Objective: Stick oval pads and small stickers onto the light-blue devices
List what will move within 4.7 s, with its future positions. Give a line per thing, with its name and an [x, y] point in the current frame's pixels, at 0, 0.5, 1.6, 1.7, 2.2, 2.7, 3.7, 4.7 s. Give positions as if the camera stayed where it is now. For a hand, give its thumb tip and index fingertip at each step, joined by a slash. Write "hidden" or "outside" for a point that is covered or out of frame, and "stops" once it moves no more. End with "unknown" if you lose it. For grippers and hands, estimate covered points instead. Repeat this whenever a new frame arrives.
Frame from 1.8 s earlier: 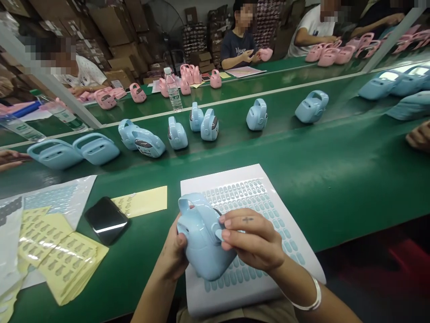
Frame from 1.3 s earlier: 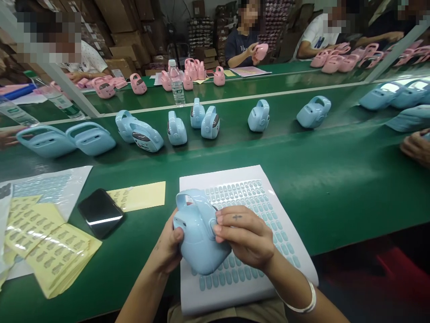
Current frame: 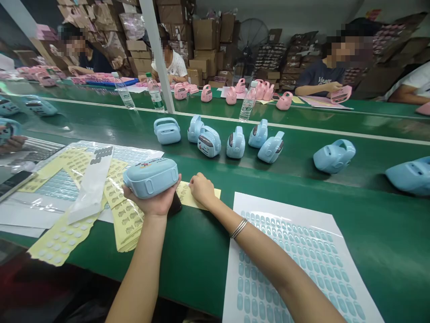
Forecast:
light-blue Mickey device with handle: [151, 177] [149, 177] [170, 178] [168, 179] [152, 177] [159, 178] [298, 152] [274, 152]
left hand: [120, 181]/[146, 165] [117, 180]/[141, 163] [148, 178]/[168, 167] [146, 179]/[164, 167] [122, 184]/[150, 167] [132, 179]/[153, 165] [299, 168]/[297, 142] unknown
right hand: [191, 184]/[190, 185] [187, 183]/[189, 188] [185, 181]/[184, 182] [183, 188]/[182, 189] [187, 186]/[188, 189] [182, 190]/[185, 190] [363, 273]/[352, 279] [361, 245]/[357, 249]

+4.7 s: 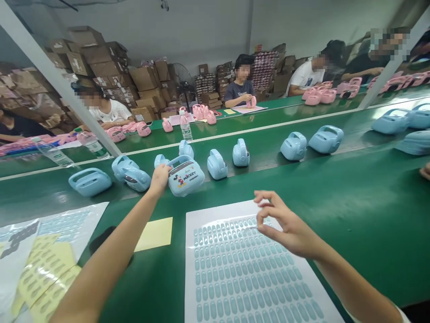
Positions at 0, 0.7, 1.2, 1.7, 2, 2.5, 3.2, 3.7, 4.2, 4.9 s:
light-blue Mickey device with handle: hidden [177, 193] [118, 190] [84, 234] [100, 226] [169, 224] [192, 272] [195, 291] [191, 291] [188, 264]
light-blue oval pad: hidden hidden hidden hidden hidden hidden [212, 300] [201, 280] [200, 280] hidden
right hand: [255, 226]/[257, 230] [189, 202]/[189, 207] [160, 252]/[160, 254] [132, 240]/[138, 234] [151, 259]/[157, 245] outside outside/[217, 305] [201, 294]/[204, 292] [200, 295]/[205, 289] [217, 255]/[202, 251]

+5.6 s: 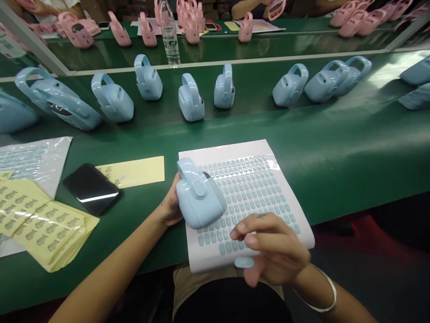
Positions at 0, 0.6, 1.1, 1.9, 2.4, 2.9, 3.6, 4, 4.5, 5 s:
light-blue Mickey device with handle: [200, 196] [205, 207] [200, 200] [261, 81] [248, 86] [241, 89] stops
light-blue Mickey device with handle: [224, 88] [224, 88] [224, 88] [215, 86] [221, 97] [197, 171] [208, 222] [205, 216] [198, 187] hidden
light-blue oval pad: [244, 262] [214, 199] hidden hidden hidden hidden hidden hidden hidden hidden
left hand: [175, 198]/[194, 170] [185, 209]/[199, 175] [179, 198]/[189, 171] [218, 51]/[215, 56] [212, 82]/[210, 85] [176, 152]/[181, 162] [192, 184]/[198, 187] [191, 179]/[197, 184] [154, 159]/[185, 159] unknown
right hand: [240, 269]/[234, 246] [215, 207]/[217, 207] [210, 227]/[209, 199] [262, 58]/[267, 43] [251, 66]/[252, 61] [224, 274]/[222, 253] [236, 216]/[236, 216] [229, 211]/[229, 210] [222, 205]/[216, 165] [217, 252]/[208, 240]

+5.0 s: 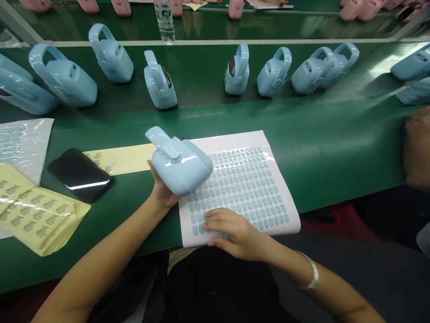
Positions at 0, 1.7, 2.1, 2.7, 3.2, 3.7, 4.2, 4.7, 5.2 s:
light-blue Mickey device with handle: hidden [194, 184] [72, 147] [1, 143] [32, 145] [41, 143] [47, 140] [78, 155] [76, 156]
small yellow sticker sheet: [120, 160] [120, 160] [120, 160] [120, 160] [119, 156] [127, 145] [130, 145] [112, 142] [112, 142]
right hand: [208, 237]/[200, 226] [205, 202]/[205, 176] [160, 151]/[157, 151] [111, 169]/[116, 169] [117, 147]/[118, 150] [126, 134]/[130, 135] [126, 155]/[127, 155] [63, 136]/[93, 139] [67, 148]/[80, 151]

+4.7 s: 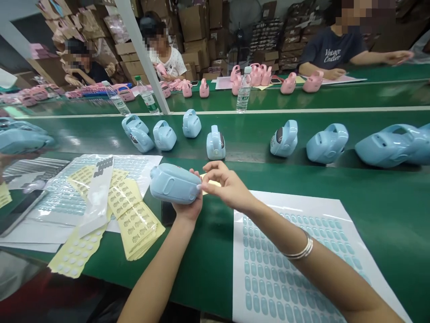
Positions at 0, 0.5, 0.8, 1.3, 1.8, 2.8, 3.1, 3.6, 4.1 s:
light-blue Mickey device with handle: [175, 183] [175, 185] [169, 180] [140, 180] [194, 209] [236, 137] stops
light-blue Mickey device with handle: [327, 144] [327, 144] [327, 144] [327, 144] [327, 144] [319, 142] [291, 176] [166, 166] [154, 167]
left hand: [176, 181]/[181, 169] [180, 182]/[187, 174] [158, 180]/[175, 172] [144, 177]/[149, 169] [190, 180]/[211, 184] [215, 181]/[209, 180] [257, 238]/[238, 187] [143, 179]/[173, 159] [130, 177]/[158, 161]
right hand: [198, 184]/[205, 185] [190, 187]/[195, 190] [194, 176]/[196, 180] [192, 190]/[194, 191] [199, 171]/[201, 173] [330, 132]/[338, 124] [291, 169]/[286, 149] [203, 171]/[204, 172] [184, 189]/[190, 191]

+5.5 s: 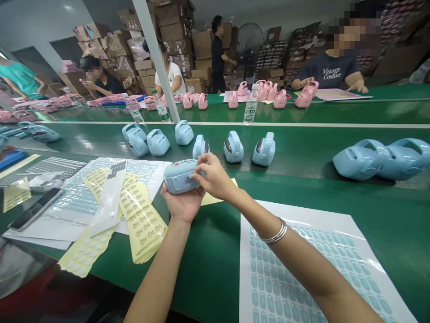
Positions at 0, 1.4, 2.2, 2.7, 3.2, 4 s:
light-blue Mickey device with handle: [183, 176] [209, 185] [254, 198] [250, 203] [246, 205] [243, 210]
left hand: [168, 178]/[182, 166] [155, 178]/[185, 156] [210, 198]/[226, 182] [221, 197]/[237, 198] [223, 203]/[232, 200] [208, 216]/[218, 206]
right hand: [193, 174]/[195, 176] [228, 212]/[229, 205] outside [268, 292]/[258, 261] [344, 259]/[327, 252] [275, 196]/[271, 201]

